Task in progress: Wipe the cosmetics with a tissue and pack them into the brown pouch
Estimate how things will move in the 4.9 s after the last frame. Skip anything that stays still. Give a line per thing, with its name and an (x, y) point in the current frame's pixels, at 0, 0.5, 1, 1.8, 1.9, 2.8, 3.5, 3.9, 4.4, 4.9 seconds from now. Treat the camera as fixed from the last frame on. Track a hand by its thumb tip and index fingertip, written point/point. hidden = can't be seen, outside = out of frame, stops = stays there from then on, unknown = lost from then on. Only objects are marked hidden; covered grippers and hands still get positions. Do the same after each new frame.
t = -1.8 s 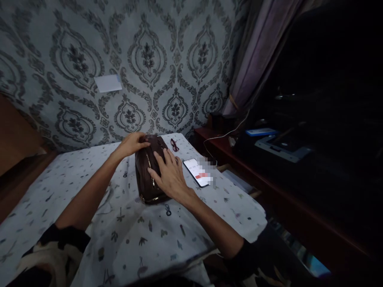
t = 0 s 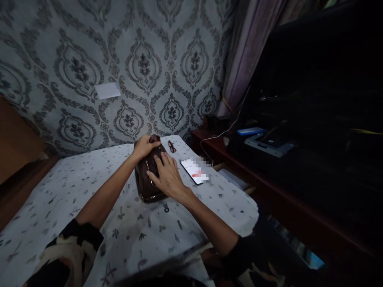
small dark wiping cloth: (153, 140) (143, 145) (140, 147) (143, 148) (147, 146) (155, 145) (140, 153) (144, 152) (139, 156) (145, 156)
left hand: (161, 143)/(156, 146) (151, 148)/(146, 149) (147, 150)/(141, 154) (149, 152)/(148, 152) (153, 151)/(153, 148) (162, 148)/(156, 151) (147, 154)/(144, 157) (150, 154)/(147, 154) (147, 158)/(143, 157) (152, 161)/(151, 157)
right hand: (148, 171)/(155, 156) (149, 176)/(152, 160) (149, 179)/(147, 163) (156, 176)/(157, 162) (158, 178)/(158, 165) (158, 181)/(159, 166) (150, 183)/(148, 169) (150, 184)/(147, 170) (150, 184)/(147, 170) (162, 180)/(159, 168)

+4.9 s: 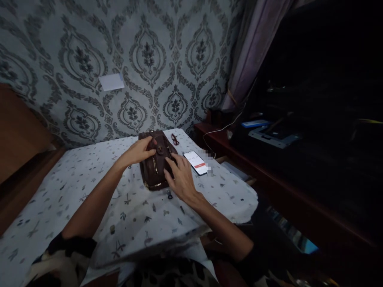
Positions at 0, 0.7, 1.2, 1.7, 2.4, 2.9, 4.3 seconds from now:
small dark wiping cloth: (151, 146) (162, 142) (162, 147) (146, 150) (145, 151) (148, 152) (164, 150)
left hand: (157, 151)/(156, 148) (169, 145)/(163, 148) (170, 150)/(166, 153) (152, 150)/(148, 154) (152, 149)/(149, 155) (154, 152)/(149, 157) (169, 149)/(167, 153)
right hand: (167, 169)/(164, 158) (171, 171)/(168, 159) (171, 171)/(168, 159) (156, 180)/(152, 167) (157, 180)/(152, 166) (163, 176)/(159, 163) (165, 173)/(174, 158)

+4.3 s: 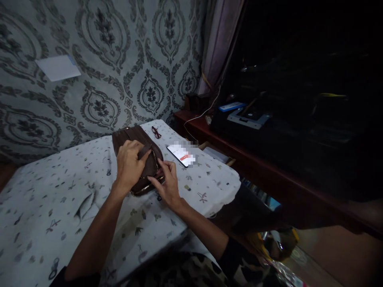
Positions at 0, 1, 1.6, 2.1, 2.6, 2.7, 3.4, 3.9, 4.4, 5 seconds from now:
small dark wiping cloth: (144, 151) (139, 154) (124, 158) (124, 162) (137, 155) (143, 156) (147, 153) (149, 157) (129, 161) (125, 167)
left hand: (149, 149)/(147, 154) (140, 157)/(145, 151) (132, 157)/(127, 164) (134, 161)/(126, 169) (142, 160)/(140, 155) (149, 158)/(149, 151) (154, 152)/(153, 152) (155, 157)/(154, 158) (138, 160)/(135, 162) (134, 165)/(127, 175)
right hand: (150, 176)/(157, 157) (152, 176)/(157, 159) (142, 186)/(134, 175) (145, 188)/(134, 175) (158, 179)/(151, 167) (161, 176)/(156, 166) (156, 179)/(152, 164) (157, 179)/(151, 165) (157, 181)/(148, 169) (150, 189)/(139, 176)

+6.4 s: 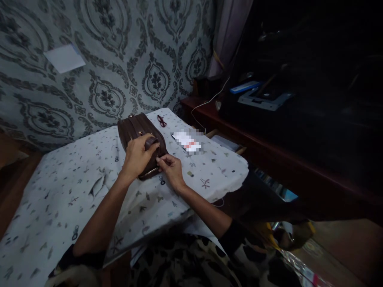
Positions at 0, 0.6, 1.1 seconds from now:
small dark wiping cloth: (151, 143) (153, 147) (130, 153)
left hand: (158, 143)/(157, 145) (158, 148)/(158, 151) (134, 152)/(137, 154)
right hand: (155, 157)/(158, 163) (156, 158)/(158, 163) (146, 163)/(150, 172)

